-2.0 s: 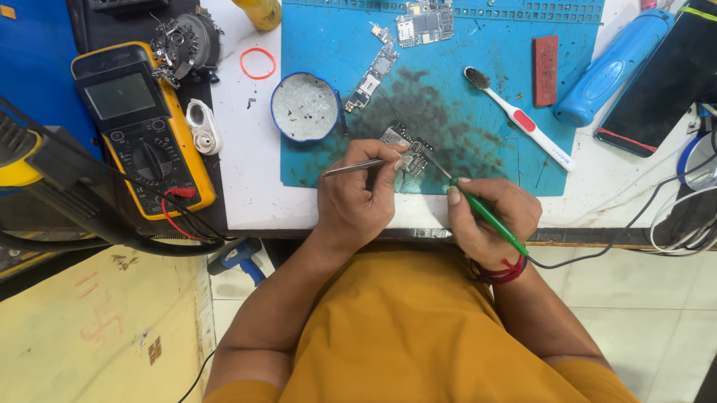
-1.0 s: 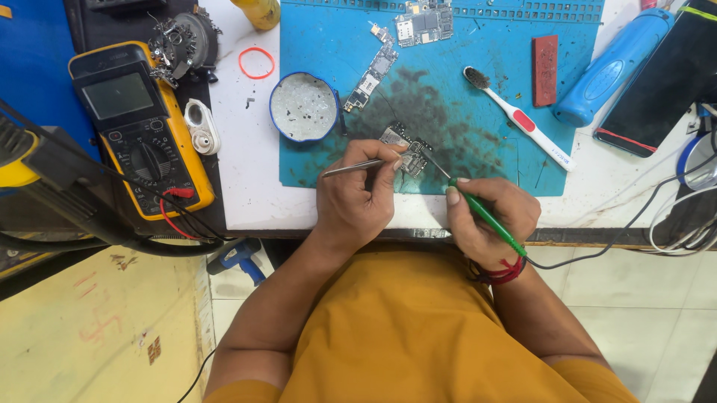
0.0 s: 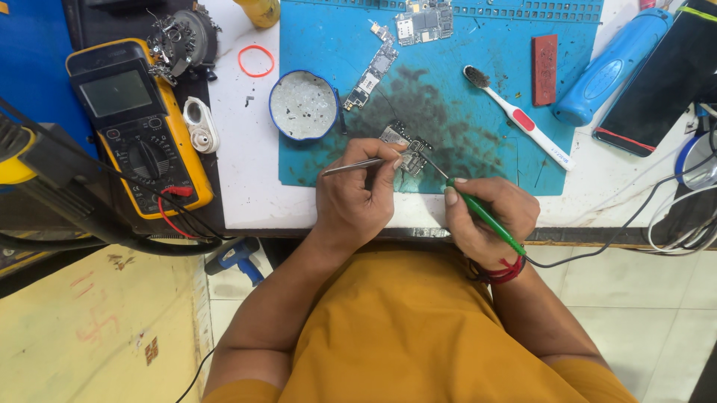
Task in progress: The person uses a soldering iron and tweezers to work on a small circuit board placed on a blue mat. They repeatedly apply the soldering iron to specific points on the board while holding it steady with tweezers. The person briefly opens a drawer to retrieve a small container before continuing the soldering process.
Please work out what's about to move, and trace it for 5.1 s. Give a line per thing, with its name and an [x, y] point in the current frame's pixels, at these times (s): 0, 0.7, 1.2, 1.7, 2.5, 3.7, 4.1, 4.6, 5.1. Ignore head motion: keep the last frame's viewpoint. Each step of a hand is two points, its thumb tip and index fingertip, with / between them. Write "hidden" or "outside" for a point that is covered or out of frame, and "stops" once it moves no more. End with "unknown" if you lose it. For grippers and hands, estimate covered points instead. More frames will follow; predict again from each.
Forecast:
green-handled soldering iron: [468, 200] [470, 196] [473, 197] [457, 180] [427, 149] [469, 213] stops
metal tweezers: [363, 165] [363, 164] [362, 165] [371, 172] [309, 175] [358, 162] stops
small dark circuit board with silver shields: [406, 149] [404, 149] [407, 154] [416, 169] [393, 150] [413, 144] stops
left hand: [399, 157]/[388, 155] [397, 157]/[388, 155] [397, 159]/[387, 156] [405, 170]/[395, 164] [341, 164]/[321, 155] [395, 158]/[388, 158] stops

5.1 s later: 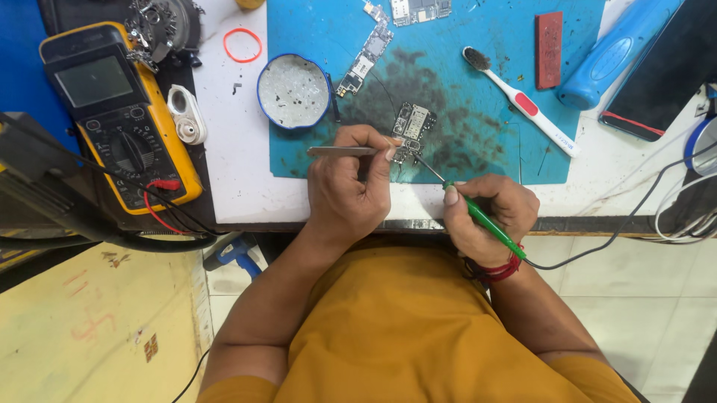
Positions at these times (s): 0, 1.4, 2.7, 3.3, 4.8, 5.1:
green-handled soldering iron: [467, 204] [441, 152] [473, 193] [469, 193] stops
small dark circuit board with silver shields: [410, 132] [396, 142] stops
right hand: [453, 188]/[466, 190] [424, 157]/[418, 131] [458, 180]/[470, 176] [451, 178]/[465, 177] stops

